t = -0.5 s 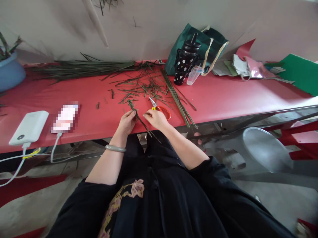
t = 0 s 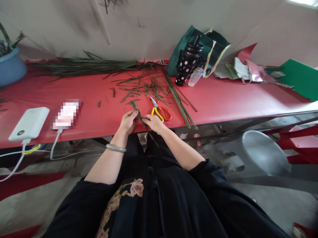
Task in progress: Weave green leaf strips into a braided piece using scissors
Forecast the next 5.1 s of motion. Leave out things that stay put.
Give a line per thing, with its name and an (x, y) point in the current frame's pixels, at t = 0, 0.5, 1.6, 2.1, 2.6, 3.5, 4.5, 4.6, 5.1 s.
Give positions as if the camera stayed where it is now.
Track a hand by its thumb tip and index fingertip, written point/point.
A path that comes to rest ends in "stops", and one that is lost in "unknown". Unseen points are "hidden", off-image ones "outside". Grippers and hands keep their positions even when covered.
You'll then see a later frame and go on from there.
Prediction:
left hand: (138, 112)/(138, 113) (141, 113)/(140, 114) (141, 114)/(138, 115) (139, 116)/(137, 114) (141, 117)/(140, 115) (137, 113)/(136, 112) (146, 116)/(146, 117) (146, 116)/(146, 116) (142, 112)/(142, 113)
right hand: (142, 119)/(141, 121) (144, 120)/(144, 120) (143, 119)/(144, 119) (143, 118)/(143, 119) (143, 118)/(144, 119) (147, 116)/(145, 116) (144, 104)/(144, 106) (144, 104)/(144, 106) (136, 104)/(134, 103)

